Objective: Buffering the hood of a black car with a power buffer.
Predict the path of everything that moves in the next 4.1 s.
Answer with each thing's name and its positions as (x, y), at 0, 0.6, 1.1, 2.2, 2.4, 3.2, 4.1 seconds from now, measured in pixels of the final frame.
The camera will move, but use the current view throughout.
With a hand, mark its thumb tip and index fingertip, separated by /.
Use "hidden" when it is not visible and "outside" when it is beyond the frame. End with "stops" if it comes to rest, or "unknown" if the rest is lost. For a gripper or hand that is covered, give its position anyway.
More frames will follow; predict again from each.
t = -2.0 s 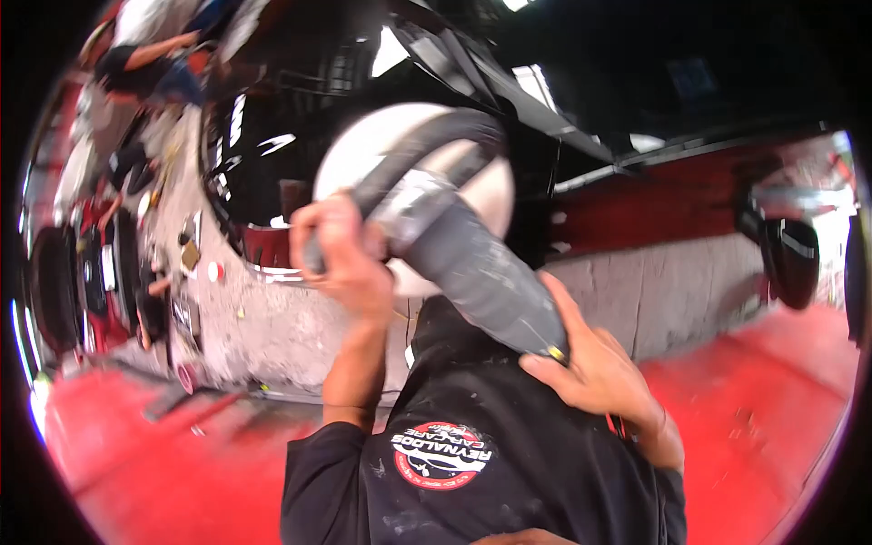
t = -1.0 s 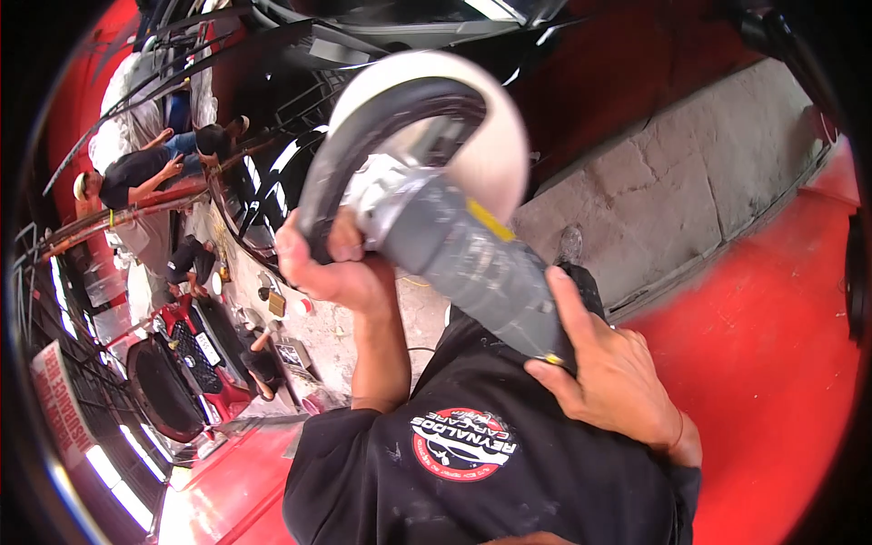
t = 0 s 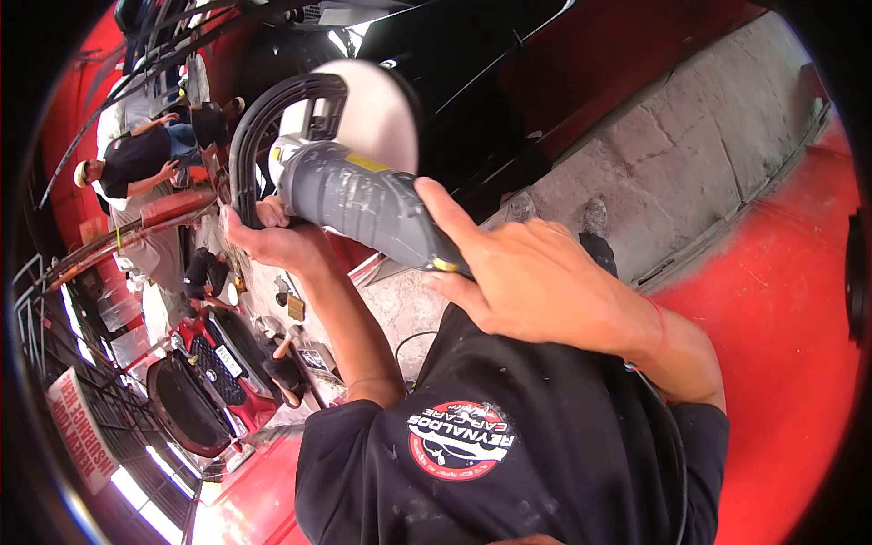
gray power buffer with white pad: (337, 181) (512, 147) (301, 144) (409, 84) (511, 96) (277, 250) (531, 93)
left hand: (222, 213)/(257, 224) (346, 125)/(377, 117) (216, 148)/(232, 151) (268, 96)/(290, 91) (381, 60)/(394, 68) (224, 276)/(237, 273) (424, 3)/(430, 17)
right hand: (452, 281)/(445, 183) (610, 336)/(646, 234) (415, 226)/(425, 135) (575, 226)/(576, 107) (658, 286)/(681, 181) (327, 284)/(326, 230) (670, 277)/(700, 190)

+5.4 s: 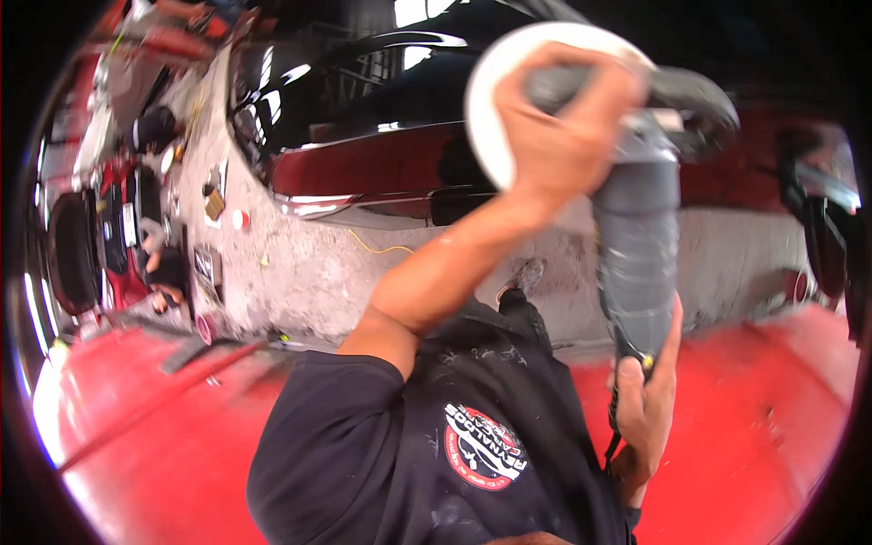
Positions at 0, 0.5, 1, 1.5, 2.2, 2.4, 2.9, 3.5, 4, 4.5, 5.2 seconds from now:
gray power buffer with white pad: (627, 177) (359, 127) (236, 140) (216, 156) (455, 119) (517, 133) (262, 121) (261, 131) (542, 167) (269, 119) (416, 87)
left hand: (623, 63)/(619, 67) (297, 75)/(310, 80) (218, 144)/(206, 135) (180, 156)/(185, 158) (426, 12)/(430, 27) (520, 28)/(521, 47) (234, 100)/(236, 98) (212, 124)/(220, 125) (579, 58)/(575, 75) (216, 99)/(223, 105) (366, 2)/(373, 16)
right hand: (623, 357)/(670, 299) (443, 248)/(512, 173) (274, 177)/(294, 127) (236, 180)/(261, 143) (504, 306)/(578, 261) (532, 346)/(605, 309) (307, 191)/(334, 129) (296, 203)/(329, 151) (522, 352)/(592, 323) (317, 187)/(355, 139) (524, 262)/(566, 177)

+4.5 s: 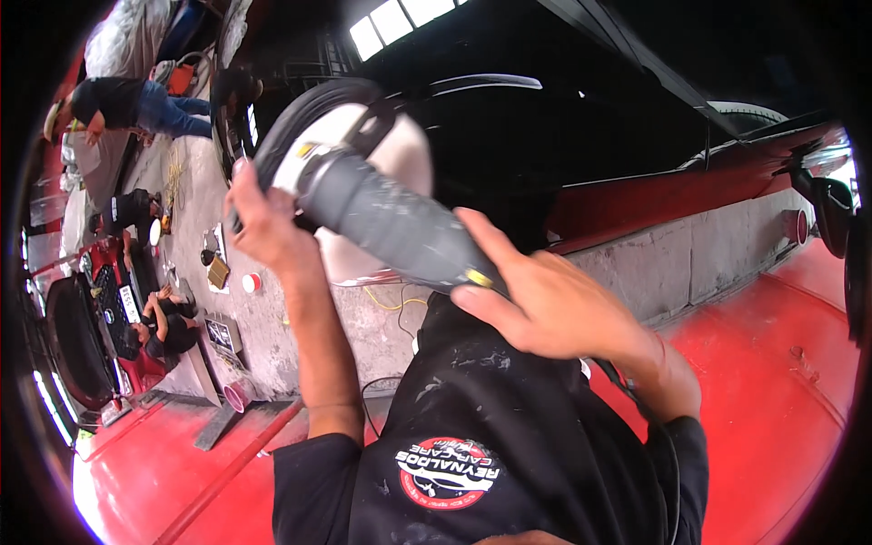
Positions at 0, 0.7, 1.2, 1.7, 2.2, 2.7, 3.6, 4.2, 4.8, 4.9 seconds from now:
gray power buffer with white pad: (357, 193) (644, 188) (668, 234) (394, 208) (292, 293) (239, 227) (688, 239) (493, 277) (437, 296) (491, 291)
left hand: (249, 167)/(262, 175) (565, 50)/(562, 69) (695, 144)/(681, 150) (292, 162)/(308, 163) (268, 323)/(277, 315) (216, 259)/(221, 252) (714, 151)/(708, 149) (496, 367)/(495, 347) (439, 364)/(436, 358) (502, 363)/(500, 358)
right hand: (477, 288)/(484, 211) (721, 343)/(724, 258) (699, 376)/(722, 318) (561, 328)/(582, 219) (379, 333)/(347, 251) (265, 260)/(257, 208) (652, 390)/(690, 331) (456, 386)/(470, 377) (401, 368)/(423, 343) (431, 360)/(457, 339)

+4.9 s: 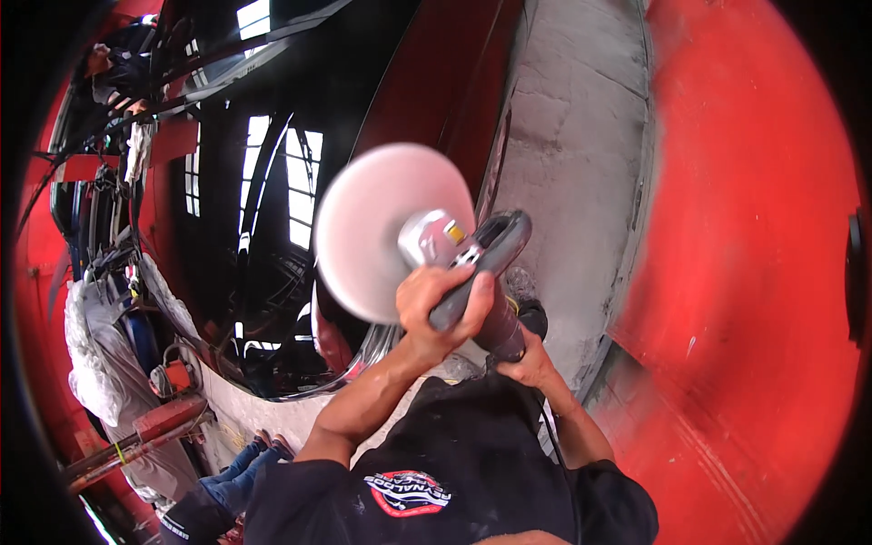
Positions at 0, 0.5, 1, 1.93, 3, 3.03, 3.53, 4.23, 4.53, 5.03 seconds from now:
gray power buffer with white pad: (443, 252) (497, 68) (439, 271) (441, 264) (294, 417) (297, 416) (397, 321) (491, 82) (448, 229) (382, 406)
left hand: (484, 275)/(469, 271) (567, 21)/(543, 19) (463, 344)/(450, 342) (461, 333)/(446, 317) (267, 460)/(271, 445) (269, 461)/(276, 448) (386, 383)/(369, 369) (567, 44)/(545, 46) (491, 253)/(473, 250) (394, 442)/(378, 438)
right hand: (497, 363)/(497, 325) (538, 187)/(539, 179) (498, 372)/(502, 339) (512, 361)/(515, 334) (374, 444)/(361, 409) (381, 444)/(368, 408) (498, 380)/(499, 340) (522, 217)/(522, 210) (499, 347)/(503, 327) (486, 443)/(478, 417)

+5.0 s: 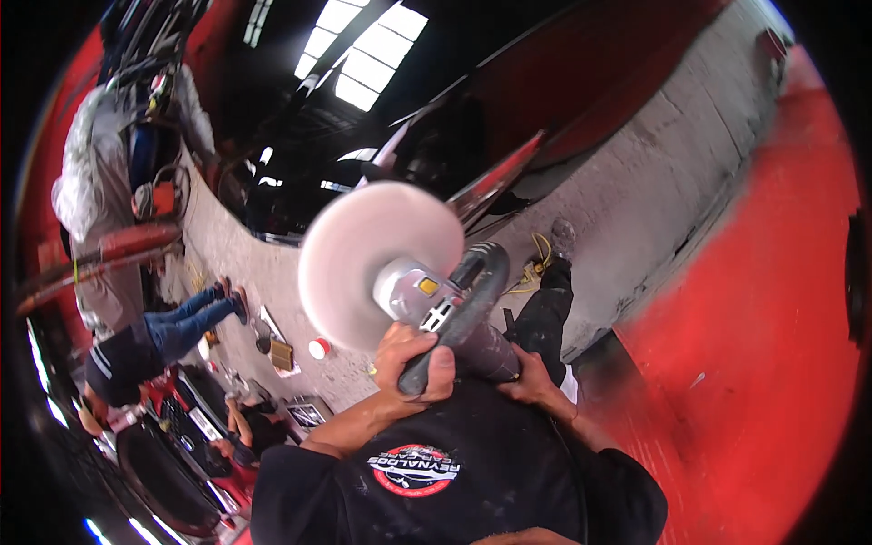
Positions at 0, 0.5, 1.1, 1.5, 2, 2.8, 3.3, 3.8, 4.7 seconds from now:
gray power buffer with white pad: (420, 297) (650, 125) (664, 102) (496, 232) (664, 110) (440, 243) (292, 251) (627, 0) (265, 208)
left hand: (449, 348)/(433, 336) (723, 138)/(712, 132) (738, 122)/(723, 113) (550, 270)/(538, 262) (736, 146)/(724, 131) (422, 298)/(415, 289) (231, 270)/(244, 263) outside (206, 197)/(221, 203)
right hand: (497, 383)/(500, 352) (610, 260)/(612, 248) (610, 238)/(611, 234) (525, 347)/(530, 318) (649, 237)/(651, 231) (514, 324)/(532, 302) (384, 314)/(393, 236) (725, 178)/(734, 106) (388, 258)/(382, 164)

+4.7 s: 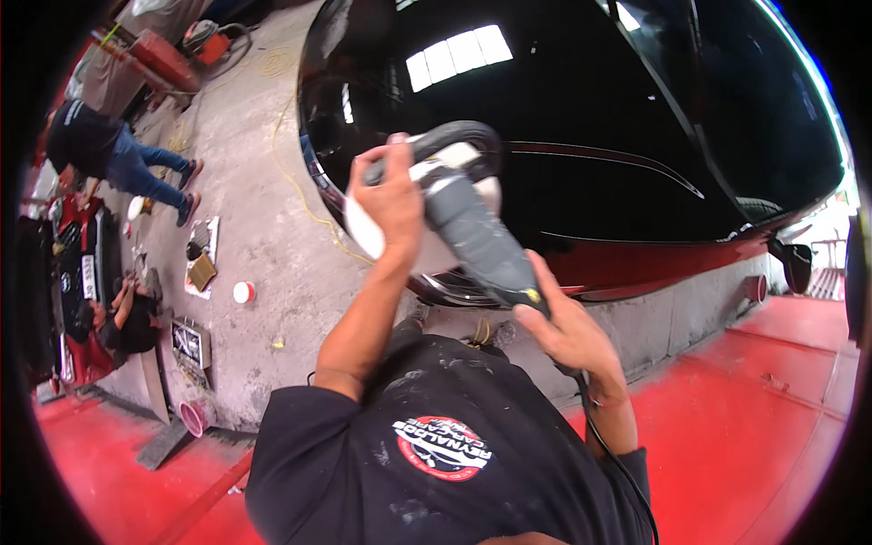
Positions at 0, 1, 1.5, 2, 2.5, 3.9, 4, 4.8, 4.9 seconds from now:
gray power buffer with white pad: (450, 204) (697, 240) (670, 207) (605, 174) (548, 123) (544, 128) (508, 107) (386, 96) (395, 95)
left hand: (396, 138)/(395, 153) (706, 535)/(758, 510) (757, 469)/(773, 433) (611, 223)/(587, 185) (535, 76)/(525, 72) (556, 69)/(552, 77) (505, 50)/(504, 58) (336, 68)/(344, 74) (345, 69)/(353, 76)
right hand: (522, 309)/(539, 251) (675, 344)/(710, 309) (657, 312)/(680, 274) (603, 278)/(640, 227) (536, 241)/(591, 203) (520, 240)/(584, 212) (497, 225)/(560, 190) (427, 186)/(460, 126) (433, 193)/(466, 132)

